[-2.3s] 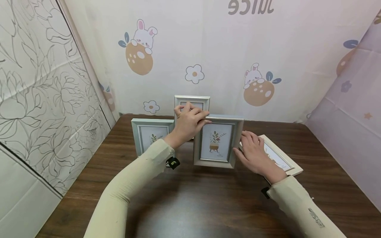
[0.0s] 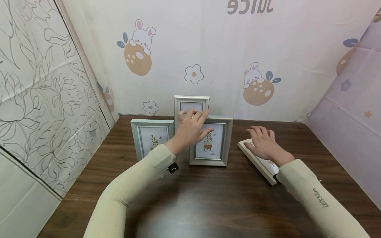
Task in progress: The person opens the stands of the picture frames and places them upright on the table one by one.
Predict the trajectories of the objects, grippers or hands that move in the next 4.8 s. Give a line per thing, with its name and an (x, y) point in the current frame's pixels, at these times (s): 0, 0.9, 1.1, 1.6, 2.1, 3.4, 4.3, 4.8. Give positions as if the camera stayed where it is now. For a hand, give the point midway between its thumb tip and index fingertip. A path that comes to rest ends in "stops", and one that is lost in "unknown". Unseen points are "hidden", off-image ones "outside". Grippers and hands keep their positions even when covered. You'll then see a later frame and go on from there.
cream picture frame: (269, 158) (269, 158) (269, 158) (269, 158) (274, 158) (276, 154) (273, 132) (268, 141)
left hand: (218, 120) (236, 153) (236, 157) (235, 156) (233, 150) (227, 136) (227, 134) (222, 127)
right hand: (252, 137) (268, 139) (266, 139) (266, 141) (272, 138) (287, 130) (297, 116) (285, 117)

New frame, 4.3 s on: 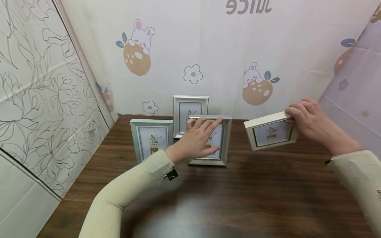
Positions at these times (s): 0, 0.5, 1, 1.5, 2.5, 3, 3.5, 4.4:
cream picture frame: (272, 132) (269, 140) (270, 137) (274, 120) (246, 114) stops
left hand: (227, 134) (222, 127) (219, 121) (218, 114) (220, 97) (228, 107) (228, 106) (230, 94)
right hand: (296, 116) (284, 117) (289, 118) (303, 112) (280, 116) (274, 120) (276, 118) (277, 115)

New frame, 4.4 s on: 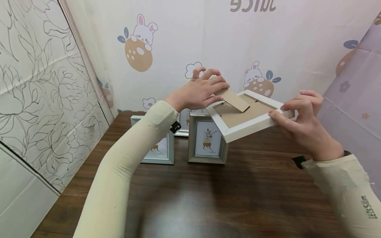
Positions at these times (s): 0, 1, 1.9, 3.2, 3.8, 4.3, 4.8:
cream picture frame: (246, 114) (258, 107) (269, 110) (259, 147) (256, 150) stops
left hand: (232, 92) (231, 88) (236, 99) (249, 131) stops
right hand: (281, 115) (291, 108) (300, 98) (283, 125) (281, 131) stops

